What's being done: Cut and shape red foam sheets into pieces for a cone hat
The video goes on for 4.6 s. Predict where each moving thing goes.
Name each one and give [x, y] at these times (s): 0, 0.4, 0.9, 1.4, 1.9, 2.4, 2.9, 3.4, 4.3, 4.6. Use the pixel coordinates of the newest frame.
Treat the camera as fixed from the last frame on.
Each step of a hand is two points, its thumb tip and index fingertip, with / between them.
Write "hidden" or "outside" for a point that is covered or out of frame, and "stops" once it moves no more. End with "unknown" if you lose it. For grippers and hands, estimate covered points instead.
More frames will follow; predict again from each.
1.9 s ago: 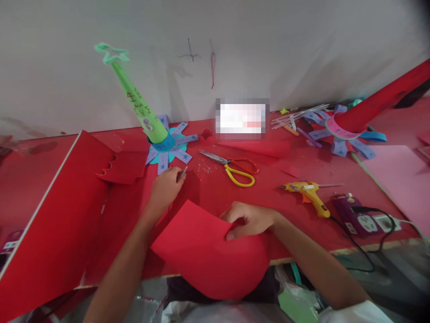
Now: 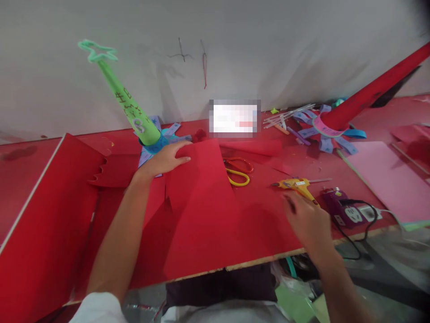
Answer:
red foam sheet: [200, 196] [200, 192] [200, 191] [205, 182] [197, 186] [204, 186] [199, 173] [208, 165] [210, 194] [211, 195]
yellow hot glue gun: [300, 187] [295, 185] [297, 169] stops
left hand: [191, 156]/[194, 144] [192, 154]/[194, 139] [193, 153]/[195, 138] [185, 146]/[192, 130] [176, 149]/[179, 137] [190, 157]/[204, 141] [206, 159]/[207, 160] [197, 157]/[204, 134] [219, 165]/[223, 168] [222, 169]/[224, 174]
right hand: [285, 199]/[282, 198] [306, 200]/[304, 196] [302, 182]/[301, 180] [234, 179]/[233, 154] [220, 187]/[212, 176] [232, 169]/[224, 181] [231, 168]/[236, 180] [256, 159]/[256, 151] [231, 170]/[232, 176] [231, 170]/[230, 173]

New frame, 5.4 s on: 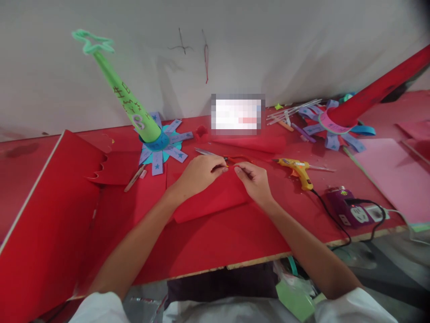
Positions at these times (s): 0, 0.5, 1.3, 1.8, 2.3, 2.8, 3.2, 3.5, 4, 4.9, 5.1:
red foam sheet: [213, 193] [228, 169] [230, 167] [232, 165] [231, 165] [228, 166] [226, 166] [223, 169] [211, 194] [209, 209] [209, 210]
left hand: [224, 168]/[226, 172] [203, 148]/[203, 144] [205, 142]/[203, 141] [204, 144]/[207, 136] [205, 144]/[205, 140] [201, 143]/[201, 140] [197, 142]/[198, 139] [196, 140]/[196, 137] [184, 173]/[184, 172] [179, 193]/[189, 193] [183, 197]/[197, 200]
right hand: [234, 167]/[231, 172] [261, 150]/[258, 155] [268, 147]/[265, 155] [270, 147]/[266, 154] [270, 147]/[266, 153] [266, 149]/[265, 148] [263, 151]/[264, 150] [260, 151]/[260, 151] [239, 173]/[233, 171] [231, 188]/[227, 186] [231, 189]/[229, 189]

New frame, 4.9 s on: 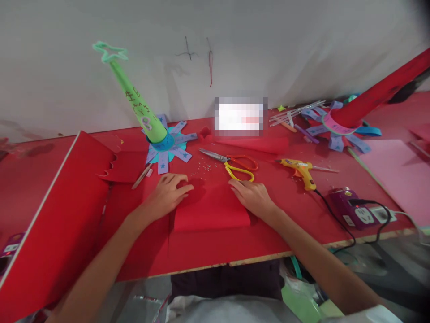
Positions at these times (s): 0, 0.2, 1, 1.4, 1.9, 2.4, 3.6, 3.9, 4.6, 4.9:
red foam sheet: [212, 207] [212, 208] [212, 209] [211, 207] [212, 208] [210, 210] [204, 189] stops
left hand: [183, 191]/[193, 191] [188, 195]/[200, 198] [211, 223]/[212, 204] [209, 223]/[211, 204] [211, 226]/[211, 204] [227, 245]/[230, 221] [202, 235]/[204, 212] [197, 235]/[199, 212] [186, 235]/[188, 212] [187, 233]/[189, 213]
right hand: [234, 187]/[230, 185] [233, 188]/[232, 189] [236, 187]/[234, 191] [214, 233]/[215, 223] [222, 261]/[219, 230] [230, 256]/[223, 236] [219, 231]/[210, 208] [226, 231]/[217, 207] [240, 227]/[231, 205] [240, 227]/[231, 205]

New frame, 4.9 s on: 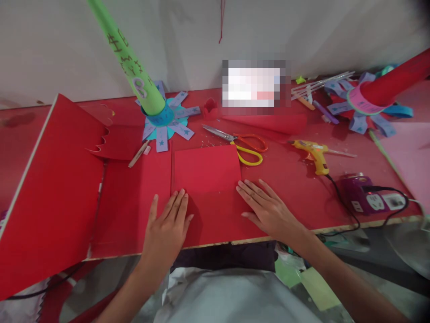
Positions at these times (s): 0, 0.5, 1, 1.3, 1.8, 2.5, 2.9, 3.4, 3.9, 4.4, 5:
left hand: [188, 213]/[190, 194] [185, 206]/[185, 195] [214, 196]/[216, 189] [207, 190]/[204, 194] [203, 188]/[195, 200] [199, 189]/[196, 202] [204, 190]/[194, 204] [200, 189]/[192, 206] [200, 190]/[192, 204] [202, 191]/[195, 205] [190, 194]/[190, 190]

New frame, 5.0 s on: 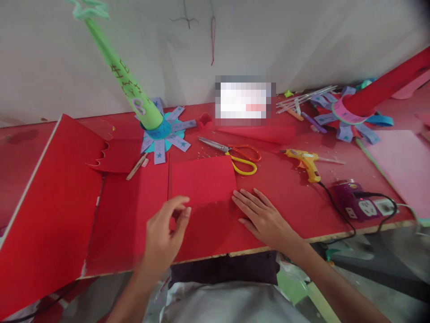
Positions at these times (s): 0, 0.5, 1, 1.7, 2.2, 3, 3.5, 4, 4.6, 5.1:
left hand: [187, 205]/[187, 202] [177, 155]/[180, 153] [182, 168]/[174, 166] [186, 175]/[176, 169] [187, 176]/[180, 166] [187, 176]/[180, 166] [186, 176]/[181, 166] [186, 175]/[181, 165] [184, 173]/[181, 165] [184, 173]/[181, 165]
right hand: [242, 215]/[231, 196] [218, 189]/[220, 191] [214, 186]/[221, 191] [214, 187]/[221, 191] [200, 208]/[193, 203] [193, 224]/[187, 212] [192, 220]/[181, 202] [192, 216]/[186, 201] [193, 207]/[188, 188] [196, 198]/[193, 179]

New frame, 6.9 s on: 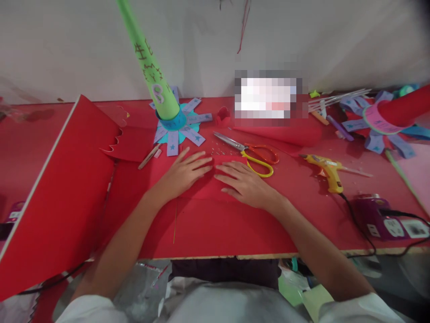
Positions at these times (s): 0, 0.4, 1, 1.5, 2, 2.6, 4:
red foam sheet: [212, 180] [213, 179] [213, 179] [213, 179] [213, 179] [214, 178] [223, 185]
scissors with yellow and red handles: [247, 153] [247, 153] [248, 152] [251, 148] stops
slim whitish pen: [149, 156] [154, 153] [160, 148] [162, 150] [158, 150] [194, 175] [251, 163]
left hand: [200, 172]/[212, 168] [157, 146]/[152, 144] [163, 149]/[156, 149] [164, 151]/[158, 149] [166, 150]/[158, 154] [212, 167]/[200, 139] [213, 204]/[239, 210]
right hand: [223, 187]/[214, 177] [212, 207]/[204, 192] [254, 159]/[248, 148] [258, 154]/[252, 144] [261, 154]/[253, 145] [217, 196]/[200, 195] [249, 167]/[245, 163]

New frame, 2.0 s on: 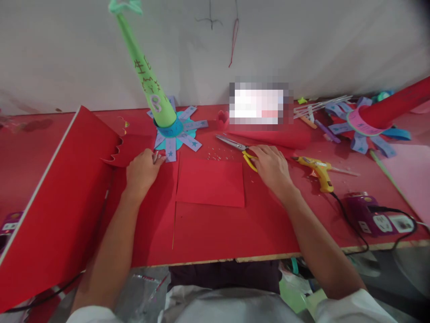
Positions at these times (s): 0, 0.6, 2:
red foam sheet: [211, 183] [212, 182] [220, 188]
slim whitish pen: [156, 156] [192, 179] [244, 166]
left hand: [165, 156]/[157, 160] [209, 171]/[197, 145] [211, 207]/[237, 213]
right hand: [256, 157]/[248, 150] [215, 200]/[198, 199] [243, 170]/[239, 167]

